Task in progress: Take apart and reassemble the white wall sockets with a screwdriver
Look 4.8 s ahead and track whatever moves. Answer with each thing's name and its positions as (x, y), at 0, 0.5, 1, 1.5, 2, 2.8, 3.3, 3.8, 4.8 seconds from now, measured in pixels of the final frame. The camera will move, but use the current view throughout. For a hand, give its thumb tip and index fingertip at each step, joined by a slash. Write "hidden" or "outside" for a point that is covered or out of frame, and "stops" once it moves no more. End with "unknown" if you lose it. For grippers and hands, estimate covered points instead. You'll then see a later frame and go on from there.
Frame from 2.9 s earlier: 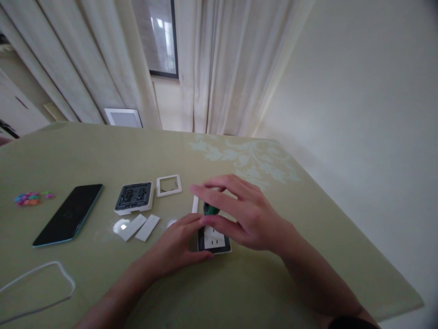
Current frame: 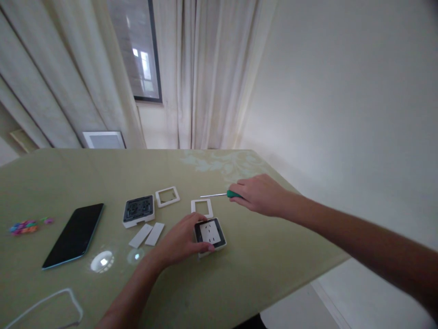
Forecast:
green-handled screwdriver: (227, 194) (251, 226) (252, 228) (253, 228) (256, 224) stops
white five-hole wall socket: (210, 235) (220, 227) stops
left hand: (210, 245)/(208, 221) (159, 198)/(161, 204) (158, 202)/(160, 209) (210, 216)/(212, 224) (210, 224)/(217, 234) (216, 229)/(219, 236) (219, 231)/(218, 234) (220, 226)/(219, 230) (214, 228)/(218, 230)
right hand: (232, 199)/(235, 197) (249, 230)/(246, 229) (251, 231)/(246, 231) (251, 231)/(248, 231) (252, 226)/(249, 227) stops

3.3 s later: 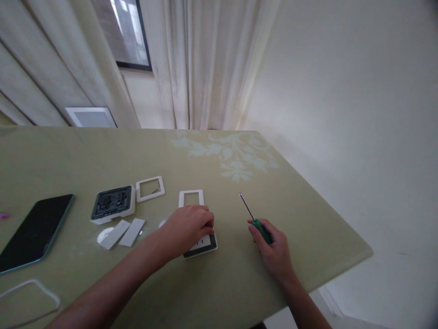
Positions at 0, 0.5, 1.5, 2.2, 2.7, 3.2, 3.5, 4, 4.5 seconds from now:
green-handled screwdriver: (256, 223) (255, 223) (256, 223) (255, 223) (251, 224) (240, 229) (236, 227) (233, 223) (229, 221)
white five-hole wall socket: (203, 243) (203, 243) (203, 243) (203, 243) (203, 243) (187, 240) (181, 241) (179, 240) (176, 240)
left hand: (210, 230)/(208, 233) (211, 224)/(210, 228) (204, 226)/(209, 227) (197, 225)/(205, 227) (201, 228)/(206, 226) (189, 252)/(191, 221) stops
right hand: (251, 226)/(247, 224) (250, 226)/(247, 224) (250, 227)/(247, 224) (250, 227)/(247, 224) (248, 228)/(245, 226) (242, 232)/(239, 220) (239, 228)/(237, 219) (237, 224)/(237, 214) (235, 215)/(232, 210)

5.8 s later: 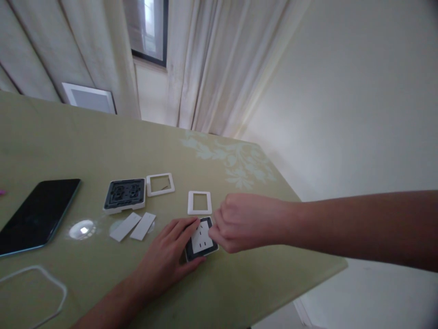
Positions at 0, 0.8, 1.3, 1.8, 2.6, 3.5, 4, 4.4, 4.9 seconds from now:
green-handled screwdriver: hidden hidden (216, 224) (216, 225) (219, 222) (228, 218) (223, 213) (226, 212) (229, 220)
right hand: (220, 227)/(226, 226) (215, 217)/(220, 218) (223, 215)/(232, 216) (221, 215)/(223, 213) (223, 210)/(224, 207) (231, 221)/(234, 211) (227, 216)/(226, 210) (234, 220)/(228, 207) (234, 228)/(236, 214)

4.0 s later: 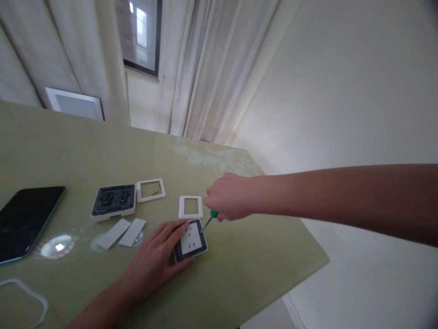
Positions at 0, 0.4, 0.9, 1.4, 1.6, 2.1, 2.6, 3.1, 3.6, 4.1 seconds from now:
green-handled screwdriver: (213, 215) (215, 214) (218, 221) (219, 220) (220, 218) (221, 219) (220, 219) (219, 220) (222, 192) (227, 195)
white five-hole wall socket: (190, 239) (190, 241) (190, 241) (190, 241) (190, 241) (190, 242) (189, 241) (186, 238) (254, 197) (254, 197)
left hand: (186, 253)/(190, 224) (186, 254)/(191, 224) (187, 253)/(191, 223) (187, 254)/(191, 223) (187, 254)/(190, 223) (186, 253)/(190, 223) (187, 254)/(191, 223) (184, 251)/(189, 223) (191, 234)/(196, 215) (191, 213)/(193, 196)
right hand: (216, 217)/(216, 211) (223, 220)/(217, 209) (223, 228)/(225, 216) (223, 229)/(225, 215) (222, 225)/(224, 213) (223, 225)/(226, 215) unknown

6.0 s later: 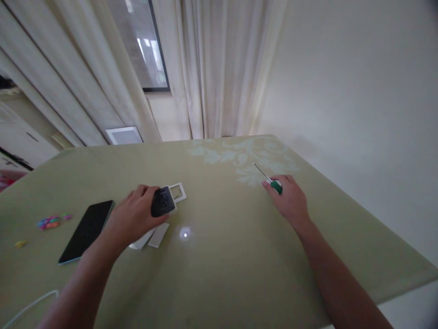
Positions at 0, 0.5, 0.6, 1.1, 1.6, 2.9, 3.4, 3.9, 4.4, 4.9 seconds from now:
green-handled screwdriver: (272, 183) (234, 216) (231, 224) (229, 230) (229, 229) (235, 222) (234, 222) (234, 222) (232, 226) (230, 228)
black switch module in white box: (162, 202) (214, 241) stops
small metal screw: (176, 197) (176, 197) (176, 197) (176, 197) hidden (205, 236) (206, 237) stops
left hand: (169, 212)/(163, 193) (212, 258)/(214, 224) (211, 255)/(212, 226) (209, 261)/(212, 227) (175, 192)/(175, 194) (201, 233)/(206, 238) (203, 239)/(205, 241) (206, 241)/(206, 246) stops
right hand: (265, 181)/(269, 181) (225, 226)/(226, 216) (224, 250)/(219, 219) (227, 261)/(217, 223) (228, 261)/(219, 222) (230, 232)/(225, 216) (230, 235)/(224, 216) (231, 234)/(225, 216) (231, 256)/(221, 219) (231, 260)/(219, 221)

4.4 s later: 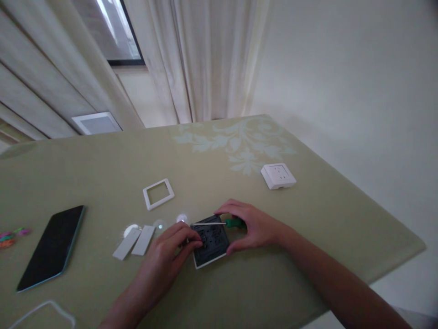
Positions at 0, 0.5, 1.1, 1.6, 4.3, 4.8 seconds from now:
green-handled screwdriver: (227, 223) (225, 225) (226, 227) (227, 199) hidden hidden
left hand: (198, 239)/(199, 245) (198, 241)/(198, 247) (197, 241)/(199, 247) (204, 259)/(204, 221) (206, 247)/(206, 233) unknown
right hand: (227, 257)/(214, 216) (228, 260)/(213, 219) (228, 261)/(212, 219) (239, 203)/(230, 189) (159, 243)/(143, 229) (159, 254)/(154, 225)

